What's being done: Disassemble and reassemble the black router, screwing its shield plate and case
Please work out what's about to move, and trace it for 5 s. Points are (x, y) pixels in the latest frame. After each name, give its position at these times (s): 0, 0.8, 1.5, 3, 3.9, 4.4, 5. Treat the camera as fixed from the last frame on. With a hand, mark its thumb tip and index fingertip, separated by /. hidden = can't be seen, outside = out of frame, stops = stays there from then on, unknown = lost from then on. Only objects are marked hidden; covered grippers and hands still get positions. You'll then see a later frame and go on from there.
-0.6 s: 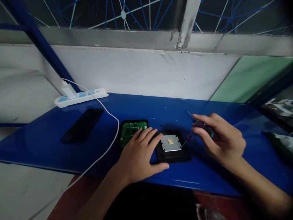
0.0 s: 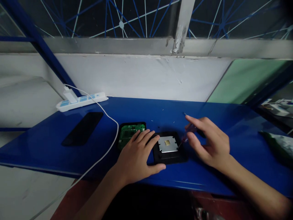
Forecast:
clear-handled screwdriver with red collar: (187, 134) (173, 125) (175, 125) (175, 131) stops
left hand: (163, 166)/(160, 137) (167, 170)/(160, 138) (167, 170)/(158, 141) (167, 170)/(158, 143) (164, 168)/(161, 147) (165, 167)/(158, 143) (165, 168)/(158, 146)
right hand: (189, 134)/(187, 116) (180, 126)/(182, 119) (182, 125)/(184, 118) (183, 121)/(183, 116) stops

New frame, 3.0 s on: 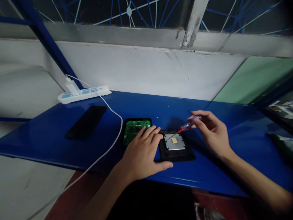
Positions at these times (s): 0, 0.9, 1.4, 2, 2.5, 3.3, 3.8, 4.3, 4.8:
left hand: (173, 167)/(164, 140) (170, 165)/(167, 144) (171, 165)/(164, 140) (171, 165)/(164, 143) (169, 164)/(166, 144) stops

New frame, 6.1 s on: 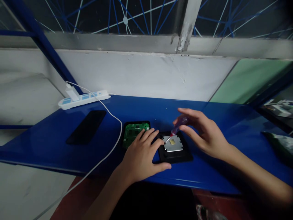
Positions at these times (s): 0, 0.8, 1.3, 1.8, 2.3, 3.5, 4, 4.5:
clear-handled screwdriver with red collar: (175, 130) (169, 132) (170, 131) stops
right hand: (181, 129)/(177, 111) (168, 133)/(167, 120) (170, 130)/(171, 114) (177, 127)/(173, 107) (174, 129)/(171, 111) (173, 129)/(173, 110) (179, 127)/(173, 109) (179, 128)/(171, 114)

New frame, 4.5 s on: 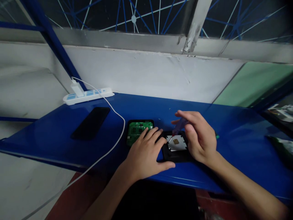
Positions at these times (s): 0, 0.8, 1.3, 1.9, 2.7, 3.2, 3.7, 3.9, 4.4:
clear-handled screwdriver with red collar: (177, 128) (176, 127) (176, 128) (176, 129) (173, 130) (174, 131) (177, 127) (196, 111) (191, 113)
left hand: (175, 166)/(166, 143) (175, 166)/(167, 143) (175, 166)/(166, 143) (175, 166)/(166, 143) (176, 166)/(167, 143) (176, 167)/(166, 143) (173, 164)/(166, 144) (171, 165)/(165, 145) (168, 162)/(166, 144)
right hand: (185, 127)/(178, 112) (181, 125)/(180, 107) (185, 128)/(179, 111) (183, 128)/(178, 112) (183, 127)/(180, 110) (176, 129)/(174, 117) (176, 127)/(174, 114) (193, 106)/(197, 94) (188, 116)/(188, 112)

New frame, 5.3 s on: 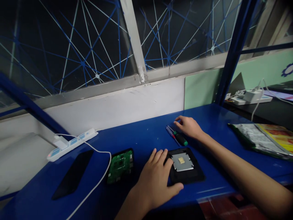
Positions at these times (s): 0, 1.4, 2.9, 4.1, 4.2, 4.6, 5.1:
green router circuit board: (120, 166) (150, 161) (153, 162) (151, 150) stops
black router case tray: (120, 169) (150, 164) (153, 166) (152, 171) stops
left hand: (185, 188)/(174, 164) (163, 197)/(166, 173) (152, 186)/(149, 149) (146, 167)/(139, 135) (146, 165)/(141, 136) (148, 166)/(139, 137) (148, 165)/(139, 137)
right hand: (175, 122)/(176, 122) (174, 123)/(174, 122) (166, 180)/(163, 157) (165, 155)/(154, 136) (165, 154)/(152, 136) (161, 165)/(149, 134) (162, 163)/(150, 132)

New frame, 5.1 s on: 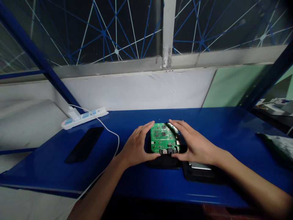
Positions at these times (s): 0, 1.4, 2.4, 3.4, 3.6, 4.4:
green router circuit board: (165, 138) (166, 130) (166, 135) (166, 135) (166, 136) (165, 139)
left hand: (158, 154)/(155, 123) (170, 150)/(150, 113) (163, 149)/(160, 120) (165, 150)/(161, 122) (167, 151)/(163, 121) (172, 162)/(155, 118)
right hand: (175, 155)/(168, 121) (171, 151)/(177, 112) (174, 150)/(175, 115) (174, 149)/(177, 113) (173, 151)/(175, 115) (170, 162)/(171, 118)

